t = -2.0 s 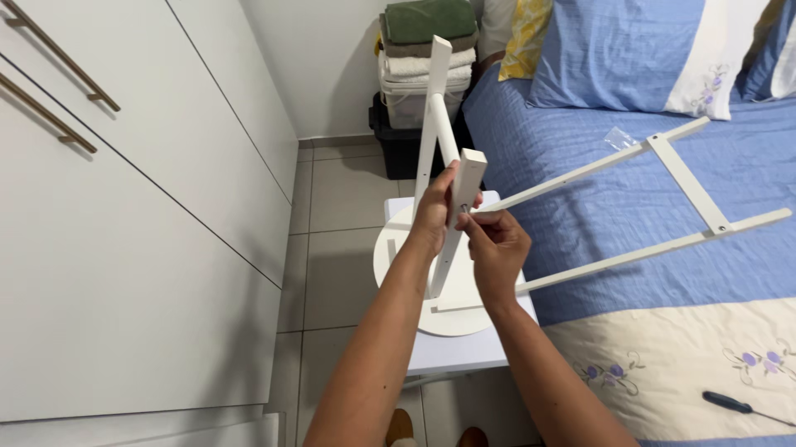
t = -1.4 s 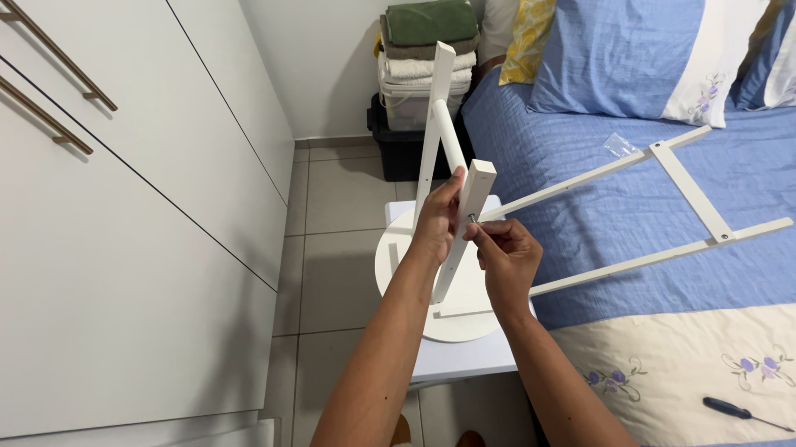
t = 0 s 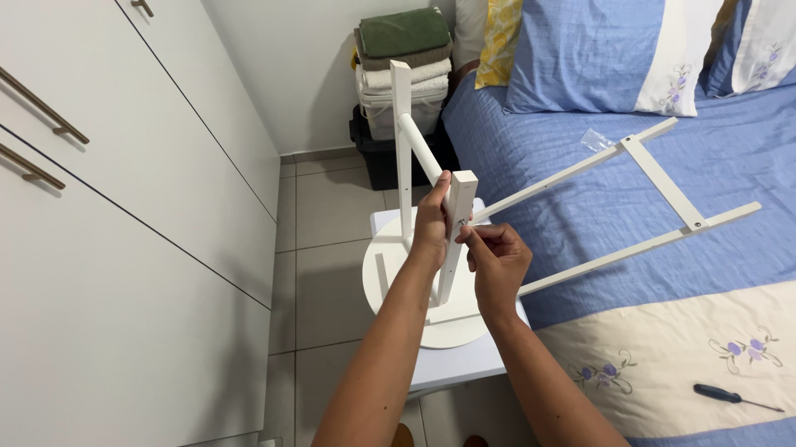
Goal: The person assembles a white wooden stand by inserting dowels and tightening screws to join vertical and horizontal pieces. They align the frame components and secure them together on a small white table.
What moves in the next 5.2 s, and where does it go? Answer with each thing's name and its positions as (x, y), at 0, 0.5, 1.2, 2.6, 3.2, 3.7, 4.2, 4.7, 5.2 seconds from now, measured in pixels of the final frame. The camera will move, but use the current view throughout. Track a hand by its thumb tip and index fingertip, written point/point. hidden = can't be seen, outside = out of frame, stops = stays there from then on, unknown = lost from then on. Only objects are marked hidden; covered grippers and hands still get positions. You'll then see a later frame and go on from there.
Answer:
small metal Allen key: hidden hidden hidden hidden hidden hidden (491, 280) (482, 234) (483, 237)
right hand: (466, 227)/(471, 237) (463, 228)/(468, 238) (461, 231)/(465, 239) (461, 230)/(466, 239) (459, 226)/(466, 232) (488, 270)/(473, 258) (496, 251)/(474, 258) (492, 218)/(477, 234) (492, 222)/(477, 235)

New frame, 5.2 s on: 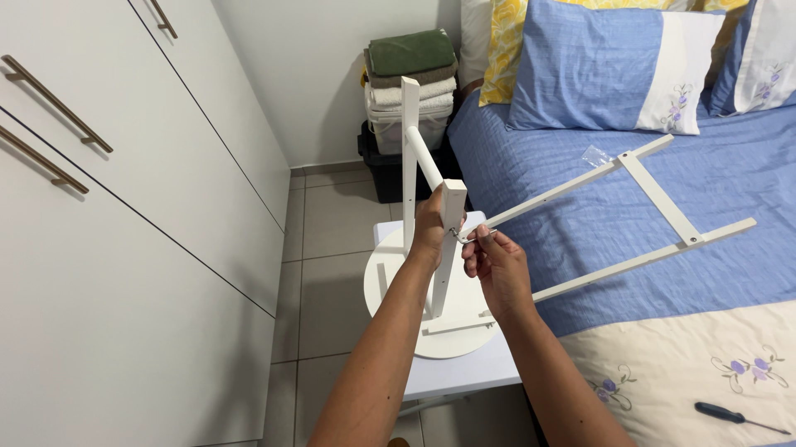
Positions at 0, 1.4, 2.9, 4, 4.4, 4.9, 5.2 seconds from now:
small metal Allen key: (475, 240) (470, 271) (458, 240) (465, 246) (453, 248) (449, 242) (450, 241)
right hand: (484, 225)/(470, 238) (481, 269)/(467, 268) (453, 241)/(453, 259) (464, 243)/(459, 248) (459, 241)/(445, 256) (463, 236)/(453, 242) (462, 239)/(458, 238)

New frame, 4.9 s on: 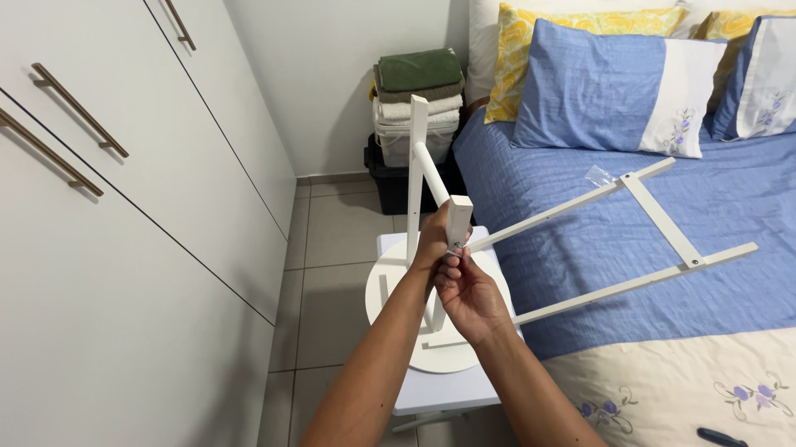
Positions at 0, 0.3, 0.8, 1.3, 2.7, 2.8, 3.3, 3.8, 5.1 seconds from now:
small metal Allen key: (453, 253) (454, 253) (458, 253) (464, 274) hidden hidden (491, 243) (488, 249) (476, 253)
left hand: (450, 199)/(465, 223) (448, 199)/(466, 218) (447, 188)/(462, 213) (449, 189)/(457, 204) (460, 192)/(477, 209) (461, 194)/(478, 213) (457, 199)/(480, 225) (457, 205)/(480, 233) (448, 195)/(470, 224)
right hand: (467, 248)/(457, 254) (466, 251)/(462, 250) (468, 249)/(465, 254) (487, 258)/(472, 270) (485, 240)/(493, 233) (485, 238)/(493, 231) (509, 244)/(487, 234) (493, 248)/(485, 242) (478, 264)/(472, 255)

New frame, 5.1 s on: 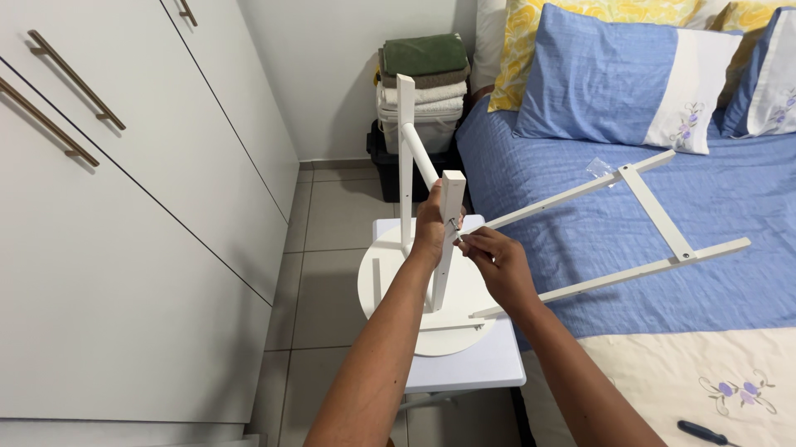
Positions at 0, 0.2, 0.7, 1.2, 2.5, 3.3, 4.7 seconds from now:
small metal Allen key: (460, 238) (458, 239) (456, 236) (458, 236) (460, 235) (461, 243) (443, 250)
right hand: (461, 249)/(457, 240) (460, 247)/(455, 240) (456, 246)/(453, 243) (460, 246)/(458, 244) (468, 237)/(456, 244) (460, 245)/(456, 267) (449, 235)/(449, 241)

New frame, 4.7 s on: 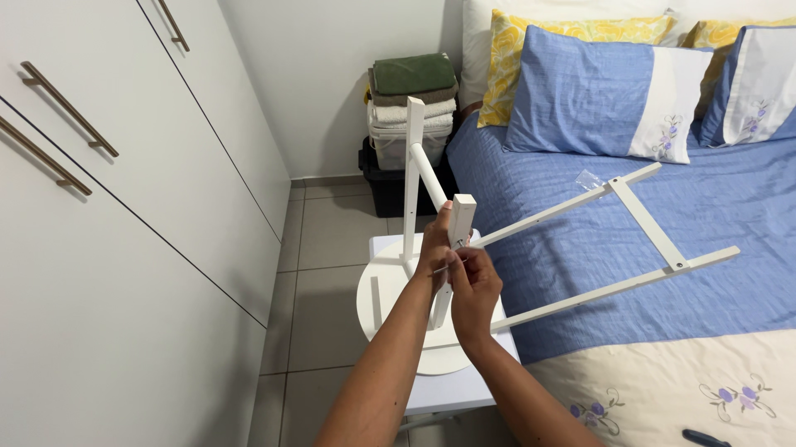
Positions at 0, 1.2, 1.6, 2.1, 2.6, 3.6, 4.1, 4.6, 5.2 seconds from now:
small metal Allen key: (444, 267) (467, 256) (460, 259) hidden hidden (457, 257) (461, 252) (469, 252) (462, 255)
right hand: (450, 253)/(450, 258) (476, 258)/(474, 268) (456, 266)/(445, 283) (466, 245)/(455, 246) (454, 246)/(469, 258) (453, 258)/(438, 284) (469, 242)/(454, 268) (484, 234)/(474, 249) (455, 261)/(460, 296)

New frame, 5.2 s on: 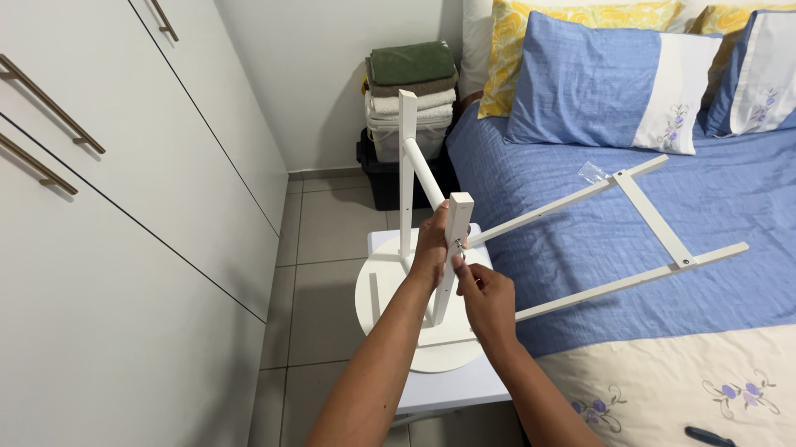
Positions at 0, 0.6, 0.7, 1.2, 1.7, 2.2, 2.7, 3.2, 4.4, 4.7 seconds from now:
small metal Allen key: (463, 255) (446, 261) (447, 261) (451, 261) (455, 261) (458, 253) (463, 254) (454, 250) (457, 254) hidden
right hand: (456, 261)/(461, 297) (462, 254)/(444, 272) (464, 246)/(461, 252) (450, 243)/(454, 253) (454, 264)/(454, 281) (454, 254)/(443, 280) (469, 248)/(457, 275) (444, 254)/(452, 249) (453, 251)/(439, 281) (465, 249)/(465, 242)

